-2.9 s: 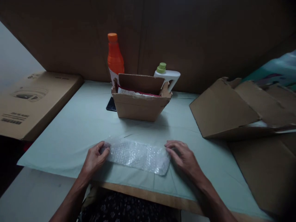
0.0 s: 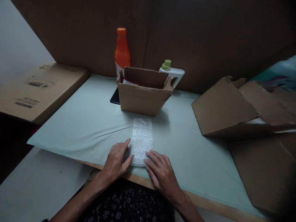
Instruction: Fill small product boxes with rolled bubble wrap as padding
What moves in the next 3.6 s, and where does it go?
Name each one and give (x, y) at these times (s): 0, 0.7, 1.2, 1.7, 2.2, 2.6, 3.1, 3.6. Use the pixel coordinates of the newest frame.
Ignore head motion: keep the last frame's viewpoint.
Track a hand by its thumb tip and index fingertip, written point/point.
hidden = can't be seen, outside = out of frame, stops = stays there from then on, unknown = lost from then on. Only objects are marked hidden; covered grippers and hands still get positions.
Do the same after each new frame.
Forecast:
bubble wrap strip: (142, 143) (136, 142) (135, 139) (137, 151) (167, 136) (147, 85) hidden hidden
small open cardboard box with red-and-white packet: (142, 97) (142, 97) (142, 97) (142, 97) (148, 95) (145, 96) (145, 86) (155, 98)
left hand: (130, 156)/(131, 140) (130, 157)/(133, 145) (129, 142)/(128, 131) (133, 150)/(131, 134) (131, 93)/(137, 89) (130, 98)/(136, 96) (122, 93)/(115, 75) (140, 106)/(133, 90)
right hand: (150, 165)/(143, 161) (144, 159)/(138, 153) (142, 150)/(138, 144) (144, 153)/(142, 142) (177, 138)/(173, 135) (154, 84)/(152, 85) (175, 73)/(173, 76) (167, 107)/(168, 105)

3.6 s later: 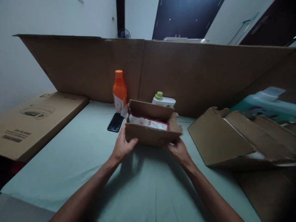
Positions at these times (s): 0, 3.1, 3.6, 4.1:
bubble wrap strip: hidden hidden (141, 194) (134, 197)
left hand: (137, 138)/(129, 122) outside/(183, 221) (137, 184)/(134, 168) (125, 190)/(130, 180)

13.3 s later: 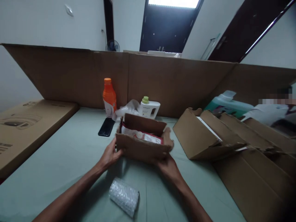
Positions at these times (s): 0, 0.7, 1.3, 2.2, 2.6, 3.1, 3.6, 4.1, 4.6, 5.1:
small open cardboard box with red-and-white packet: (142, 143) (134, 125) stops
bubble wrap strip: (124, 197) (124, 197) (124, 197) (130, 183) (121, 189) (122, 191) (140, 180) (134, 182) (126, 182) (134, 184)
left hand: (125, 148)/(125, 137) (117, 137)/(117, 132) (113, 161)/(112, 150) (124, 189)/(117, 167) (111, 189)/(106, 169) (124, 217)/(126, 192) (92, 194)/(95, 181) (114, 192)/(118, 183) (88, 176)/(89, 165) (94, 183)/(98, 167)

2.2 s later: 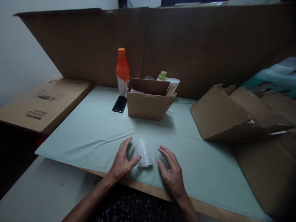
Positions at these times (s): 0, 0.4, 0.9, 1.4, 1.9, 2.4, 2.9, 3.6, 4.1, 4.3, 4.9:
bubble wrap strip: (142, 153) (134, 157) (134, 158) (151, 153) (145, 153) (138, 151) (145, 154) (154, 161) (145, 165) (144, 155) (142, 144)
left hand: (138, 155)/(132, 138) (127, 153)/(122, 139) (138, 172)/(140, 156) (112, 153)/(114, 145) (129, 156)/(132, 150) (108, 141)/(108, 134) (112, 148)/(115, 137) (130, 125)/(135, 120) (126, 169)/(143, 157) (133, 175)/(143, 162) (136, 161)/(135, 142)
right hand: (158, 159)/(157, 149) (142, 166)/(138, 158) (141, 157)/(137, 154) (169, 155)/(175, 146) (157, 158)/(156, 148) (165, 160)/(164, 150) (176, 161)/(172, 151) (169, 177)/(166, 163) (158, 187)/(154, 190) (161, 178)/(152, 172) (149, 168)/(142, 163)

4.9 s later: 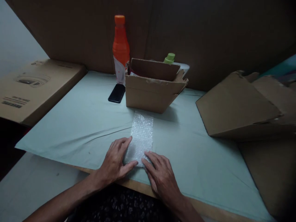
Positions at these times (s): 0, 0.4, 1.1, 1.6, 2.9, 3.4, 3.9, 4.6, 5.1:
small open cardboard box with red-and-white packet: (153, 89) (153, 89) (153, 89) (153, 89) (156, 90) (155, 86) (154, 90) (142, 122) (146, 120)
bubble wrap strip: (141, 139) (141, 142) (142, 141) (139, 151) (157, 83) (147, 86) (144, 98) (140, 120) (140, 120)
left hand: (135, 159)/(133, 138) (130, 155)/(135, 142) (133, 143)/(135, 131) (137, 149)/(132, 130) (144, 92)/(150, 93) (140, 88)/(147, 82) (136, 93)/(132, 78) (118, 140)/(108, 119) (120, 135)/(114, 104)
right hand: (149, 166)/(141, 160) (151, 163)/(147, 156) (146, 156)/(142, 149) (146, 154)/(144, 142) (165, 81)/(158, 81) (151, 83)/(145, 82) (167, 97)/(170, 91) (168, 129)/(164, 118) (157, 134)/(158, 126)

